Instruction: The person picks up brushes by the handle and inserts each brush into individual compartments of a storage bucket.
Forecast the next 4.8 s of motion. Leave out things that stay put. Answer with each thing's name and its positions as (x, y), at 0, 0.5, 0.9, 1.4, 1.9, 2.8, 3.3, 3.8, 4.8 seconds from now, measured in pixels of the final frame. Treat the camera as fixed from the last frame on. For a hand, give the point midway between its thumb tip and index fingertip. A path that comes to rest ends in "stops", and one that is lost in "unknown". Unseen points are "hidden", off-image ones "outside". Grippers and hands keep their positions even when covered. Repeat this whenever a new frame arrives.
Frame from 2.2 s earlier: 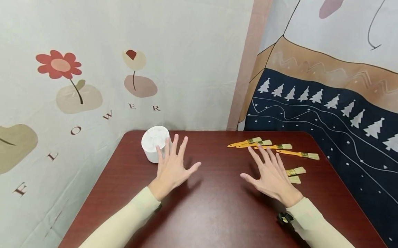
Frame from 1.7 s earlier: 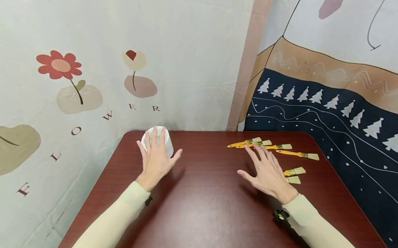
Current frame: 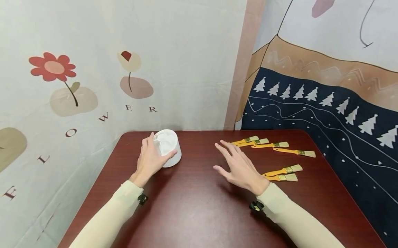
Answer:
white round compartment bucket: (168, 147) (177, 150) (182, 152) (189, 153) (196, 155) (205, 156) stops
left hand: (157, 141) (168, 146) (173, 148) (180, 150) (187, 153) (197, 154) stops
right hand: (209, 156) (200, 156) (194, 155) (192, 152) (197, 151) (208, 152) (221, 151) (247, 165) (253, 154)

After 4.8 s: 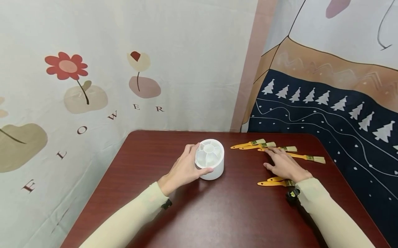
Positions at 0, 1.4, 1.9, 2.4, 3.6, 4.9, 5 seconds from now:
yellow-handled paintbrush: (280, 149) (271, 158) (267, 159) (262, 153) (249, 146) (225, 146) (223, 146)
right hand: (259, 157) (266, 158) (263, 161) (257, 155) (245, 146) (221, 149) (220, 150)

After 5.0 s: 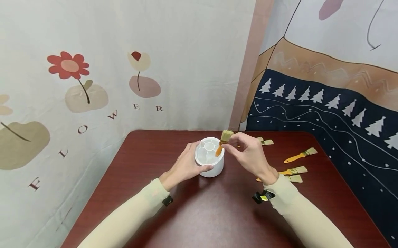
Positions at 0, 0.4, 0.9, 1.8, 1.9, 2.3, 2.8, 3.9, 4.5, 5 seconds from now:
yellow-handled paintbrush: (223, 143) (215, 148) (215, 153) (211, 157) (211, 157) (208, 158) (208, 157) (202, 155) stops
right hand: (220, 146) (213, 152) (211, 156) (209, 162) (209, 162) (207, 162) (209, 162) (221, 150) (231, 143) (242, 140)

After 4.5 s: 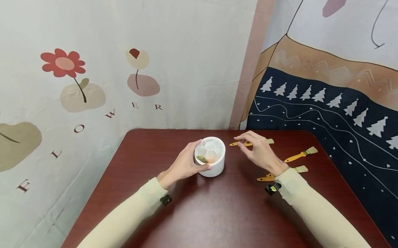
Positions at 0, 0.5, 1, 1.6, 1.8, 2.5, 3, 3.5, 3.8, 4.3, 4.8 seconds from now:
yellow-handled paintbrush: (267, 141) (267, 141) (267, 141) (254, 143) (254, 143) (257, 146) (257, 148) (258, 151) stops
right hand: (231, 143) (243, 139) (247, 140) (247, 143) (248, 144) (250, 148) (251, 150) (251, 152) (253, 151) stops

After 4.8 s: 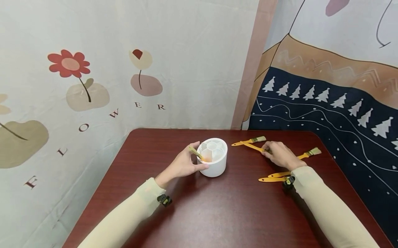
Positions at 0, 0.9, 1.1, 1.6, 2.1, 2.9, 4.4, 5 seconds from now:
yellow-handled paintbrush: (261, 149) (255, 148) (254, 148) (252, 146) (252, 145) (249, 143) (234, 141) (224, 144)
right hand: (258, 151) (251, 149) (250, 148) (249, 147) (249, 146) (245, 144) (229, 141) (220, 145)

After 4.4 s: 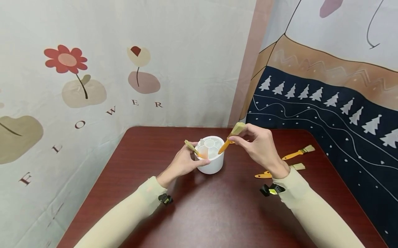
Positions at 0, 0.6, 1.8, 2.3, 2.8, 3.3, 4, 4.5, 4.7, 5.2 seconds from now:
yellow-handled paintbrush: (231, 138) (222, 141) (213, 151) (211, 154) (209, 154) stops
right hand: (227, 138) (218, 141) (209, 153) (208, 157) (206, 158) (215, 153) (232, 143) (239, 144) stops

